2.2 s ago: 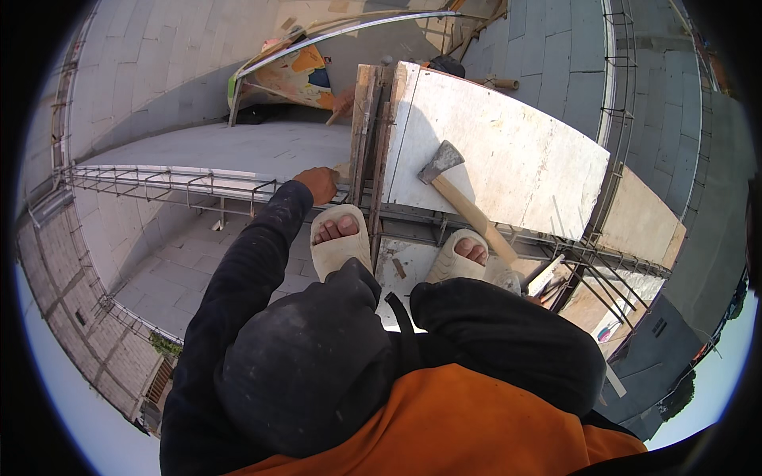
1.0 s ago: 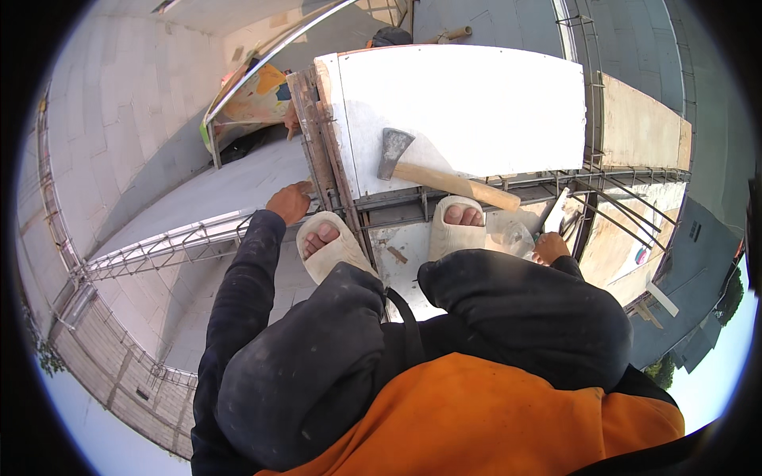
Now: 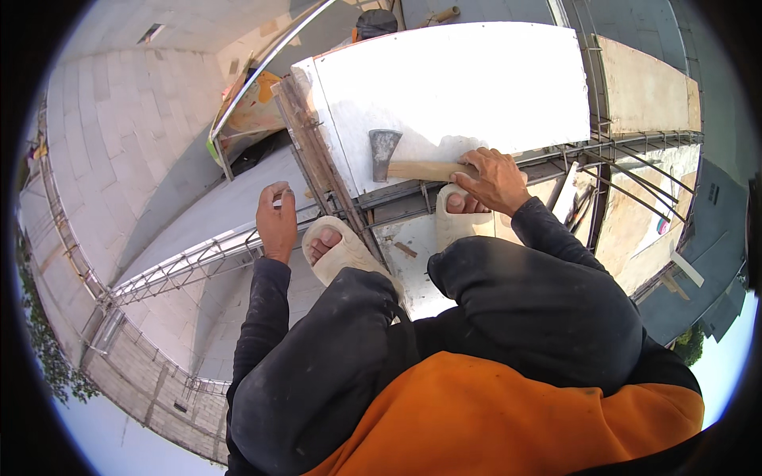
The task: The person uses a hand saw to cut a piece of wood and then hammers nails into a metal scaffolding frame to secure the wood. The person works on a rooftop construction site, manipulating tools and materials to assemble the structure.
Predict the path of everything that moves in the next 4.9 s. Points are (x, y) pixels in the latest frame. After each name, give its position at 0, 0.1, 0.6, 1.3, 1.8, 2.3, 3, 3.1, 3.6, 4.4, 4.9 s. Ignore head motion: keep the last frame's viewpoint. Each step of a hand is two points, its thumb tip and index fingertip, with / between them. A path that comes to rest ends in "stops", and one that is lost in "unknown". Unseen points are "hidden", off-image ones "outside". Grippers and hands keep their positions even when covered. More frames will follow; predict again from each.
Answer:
hatchet with wooden handle: (433, 170) (432, 170) (433, 171) (433, 171) (430, 169) (394, 157) (415, 151) (431, 142) (455, 136) (442, 113) (392, 62)
small silver nails: (277, 203) (292, 197) hidden hidden hidden hidden hidden (307, 186) (295, 202) stops
left hand: (291, 194)/(286, 183) (301, 189)/(293, 175) (345, 175)/(325, 164) (349, 182)/(329, 173) (339, 175)/(338, 175) (350, 181)/(341, 167) (339, 185)/(337, 163) (309, 191)/(307, 172) (295, 205)/(290, 196) (298, 208)/(294, 204) (297, 208)/(293, 204)
right hand: (459, 178)/(468, 161) (453, 179)/(463, 163) (450, 180)/(461, 166) (450, 180)/(460, 166) (450, 182)/(460, 164) (419, 173)/(415, 148) (435, 172)/(445, 145) (450, 167)/(463, 143) (476, 156)/(496, 146) (472, 130)/(479, 102) (415, 81)/(418, 55)

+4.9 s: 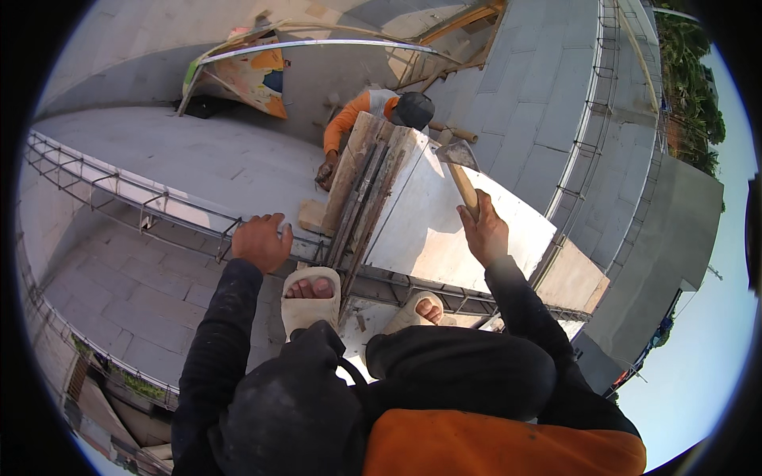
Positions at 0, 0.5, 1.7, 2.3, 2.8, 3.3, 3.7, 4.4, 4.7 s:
hatchet with wooden handle: (467, 190) (480, 193) (486, 175) (486, 192) (474, 199) stops
small silver nails: (282, 226) (287, 227) (292, 226) (297, 226) (297, 230) (296, 232) (293, 227) stops
left hand: (286, 228)/(280, 220) (288, 229)/(282, 220) (291, 230)/(285, 224) (296, 231)/(288, 229) stops
right hand: (460, 209)/(475, 192) (467, 203)/(481, 199) (482, 179)/(487, 185) (474, 196)/(480, 199) (464, 205)/(468, 202) (463, 206)/(468, 198) (459, 204)/(465, 195) stops

